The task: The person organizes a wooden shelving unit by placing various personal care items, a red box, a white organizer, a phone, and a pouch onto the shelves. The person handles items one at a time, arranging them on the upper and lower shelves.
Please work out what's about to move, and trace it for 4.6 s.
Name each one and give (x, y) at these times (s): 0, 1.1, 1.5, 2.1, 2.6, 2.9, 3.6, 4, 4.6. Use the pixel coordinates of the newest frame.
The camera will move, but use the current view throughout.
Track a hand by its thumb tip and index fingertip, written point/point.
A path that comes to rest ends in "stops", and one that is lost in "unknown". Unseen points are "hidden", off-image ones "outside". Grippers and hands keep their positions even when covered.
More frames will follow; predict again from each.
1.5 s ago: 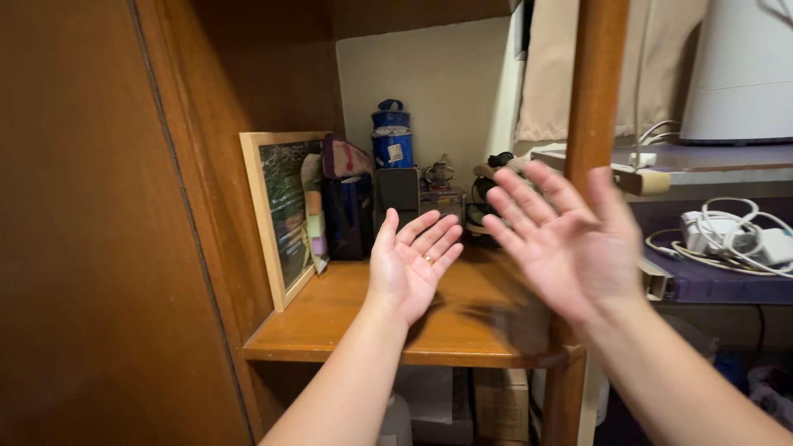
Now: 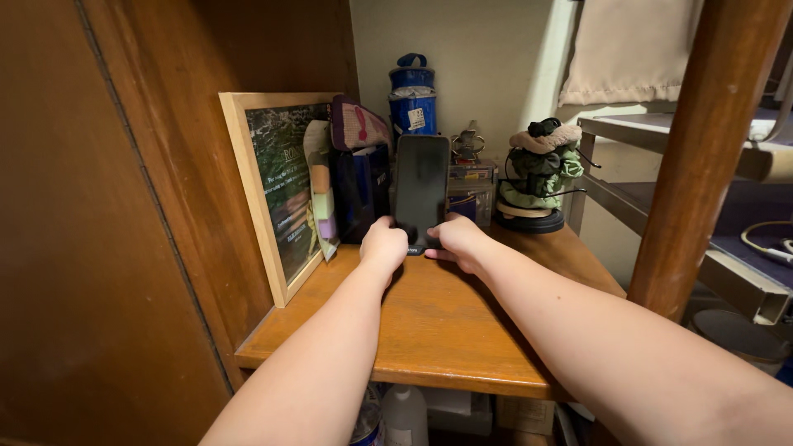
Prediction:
black smartphone with stand: (421, 192) (415, 193) (424, 180) (589, 218) hidden hidden outside outside outside
left hand: (395, 236)/(396, 221) (391, 233)/(391, 223) (397, 231)/(399, 220) (487, 262)/(471, 259) (638, 173)/(630, 218) outside outside outside outside
right hand: (431, 230)/(429, 221) (426, 225)/(425, 213) (434, 215)/(429, 203) (548, 260)/(524, 238) outside/(783, 255) outside outside outside (748, 75)/(723, 86)

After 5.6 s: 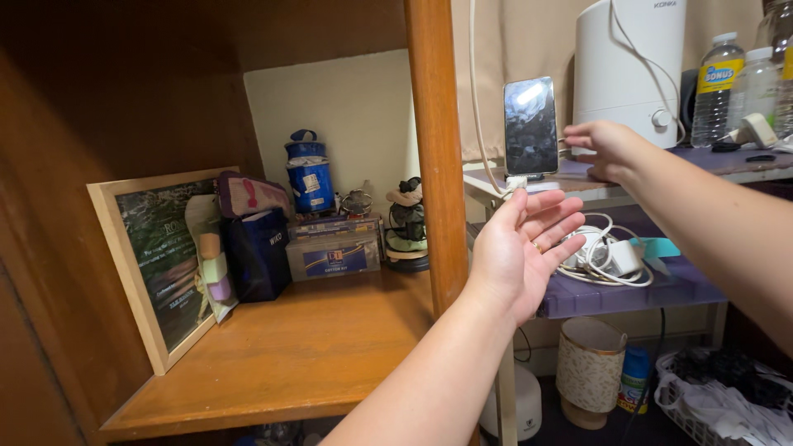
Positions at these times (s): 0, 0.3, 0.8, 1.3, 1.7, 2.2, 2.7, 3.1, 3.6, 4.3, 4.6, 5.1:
green zip bag with pastel items: (212, 259) (212, 259) (212, 259) (212, 259) (212, 259) (200, 247) (190, 260) (229, 273) (409, 312) (711, 274) outside (773, 230)
left hand: (517, 192)/(557, 196) (492, 176)/(547, 187) (345, 179)/(416, 186) (253, 235)/(271, 230) (223, 272)/(206, 249) (222, 280)/(208, 267) (173, 288)/(156, 262) (170, 311)/(162, 277) (350, 337)/(348, 278) (643, 341)/(615, 264) (651, 324)/(641, 274) (576, 242)/(607, 251)
right hand: (569, 129)/(563, 135) (652, 67)/(602, 96) (722, 30)/(580, 49) (471, 72)/(389, 96) (349, 157)/(314, 159) (329, 215)/(299, 213) (313, 266)/(308, 247) (309, 290)/(321, 264) (494, 361)/(486, 288) outside outside outside

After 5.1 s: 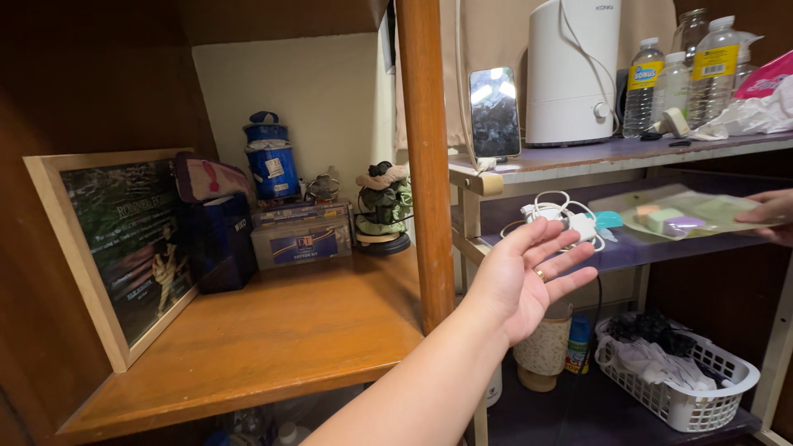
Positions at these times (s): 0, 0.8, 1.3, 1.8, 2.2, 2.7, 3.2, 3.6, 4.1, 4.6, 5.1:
blue WIKO box: (224, 243) (224, 243) (224, 243) (224, 243) (224, 243) (224, 243) (224, 243) (217, 255) (218, 261) (194, 280) (206, 324)
pink and purple pencil case: (214, 178) (214, 178) (214, 178) (214, 178) (214, 178) (214, 178) (214, 178) (214, 178) (195, 189) (170, 192) (193, 188)
left hand: (538, 220)/(562, 228) (494, 205)/(528, 215) (428, 160)/(502, 170) (276, 161)/(382, 159) (143, 189)/(265, 179) (92, 249)/(163, 241) (223, 260)/(183, 226) (222, 238)/(194, 207) (221, 232)/(193, 200) (198, 245)/(170, 227) (152, 279)/(134, 256)
right hand: (717, 215)/(717, 220) (685, 174)/(706, 168) (754, 132)/(643, 130) (685, 121)/(522, 125) (505, 152)/(386, 152) (323, 185)/(268, 194) (293, 214)/(285, 224) (275, 220)/(273, 227) (274, 224)/(276, 233) (275, 236)/(287, 233) (264, 274)/(276, 242)

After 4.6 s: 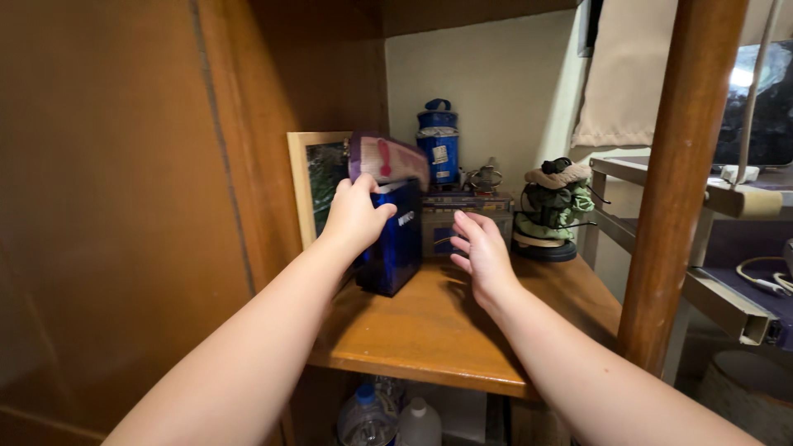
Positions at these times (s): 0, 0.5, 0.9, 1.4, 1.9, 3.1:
blue WIKO box: (392, 239) (423, 278) (472, 321) (585, 399) (727, 425) outside
pink and purple pencil case: (388, 161) (437, 159) (511, 162) (561, 176) (727, 182) outside
left hand: (393, 210)/(375, 191) (393, 231)/(378, 210) (405, 251)/(400, 225) (484, 314)/(471, 275) (634, 346)/(615, 299) outside
right hand: (461, 214)/(462, 214) (465, 248)/(465, 220) (522, 293)/(498, 257) (659, 372)/(598, 275) outside/(751, 293) outside

